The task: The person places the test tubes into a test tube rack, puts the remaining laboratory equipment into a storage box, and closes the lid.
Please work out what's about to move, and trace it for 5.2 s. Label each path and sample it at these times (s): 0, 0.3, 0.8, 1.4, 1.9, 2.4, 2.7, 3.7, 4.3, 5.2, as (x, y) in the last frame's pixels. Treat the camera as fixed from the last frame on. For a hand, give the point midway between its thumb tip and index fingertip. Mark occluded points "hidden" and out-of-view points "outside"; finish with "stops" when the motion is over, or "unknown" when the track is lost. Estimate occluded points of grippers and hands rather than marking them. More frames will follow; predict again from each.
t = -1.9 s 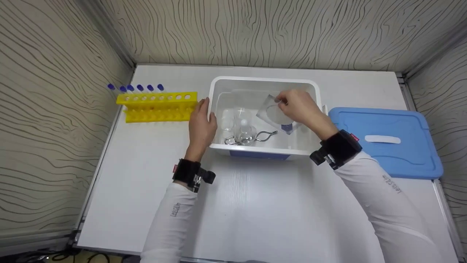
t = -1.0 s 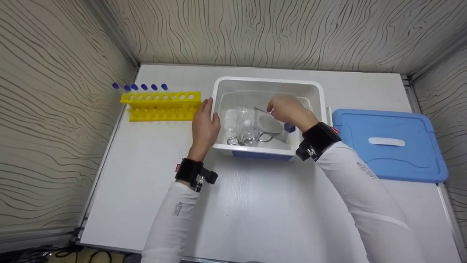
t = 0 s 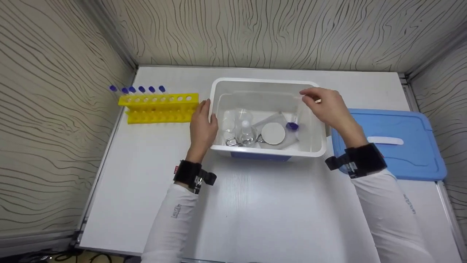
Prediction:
blue box lid with white handle: (386, 143) (386, 143) (386, 143) (387, 143) (383, 145) (374, 146) (369, 148) (366, 149) (365, 152) (373, 154)
right hand: (308, 102) (341, 97) (367, 121) (364, 147) (357, 150) (348, 152) (344, 153) (363, 151) (361, 155) (371, 158)

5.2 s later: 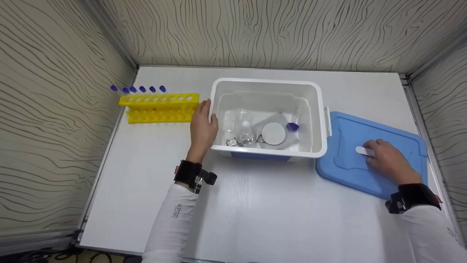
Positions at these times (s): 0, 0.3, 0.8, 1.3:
blue box lid with white handle: (374, 155) (381, 148) (400, 135) (402, 122)
right hand: (371, 159) (381, 152) (401, 140) (404, 128)

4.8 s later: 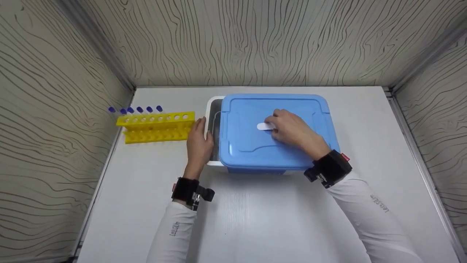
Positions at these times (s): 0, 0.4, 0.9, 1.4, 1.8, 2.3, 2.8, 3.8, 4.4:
blue box lid with white handle: (277, 130) (275, 130) (276, 130) (276, 130) (275, 130) (273, 130) (268, 130) (259, 130) (259, 130)
left hand: (214, 130) (213, 129) (213, 130) (213, 130) (213, 129) (212, 129) (211, 128) (205, 127) (200, 132)
right hand: (276, 133) (273, 133) (296, 122) (338, 119) (335, 123) (330, 125) unknown

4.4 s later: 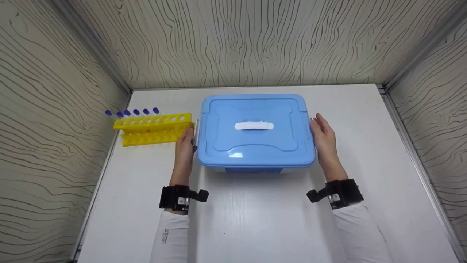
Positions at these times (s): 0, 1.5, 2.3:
left hand: (197, 132) (203, 131) (211, 133)
right hand: (321, 123) (325, 125) (311, 129)

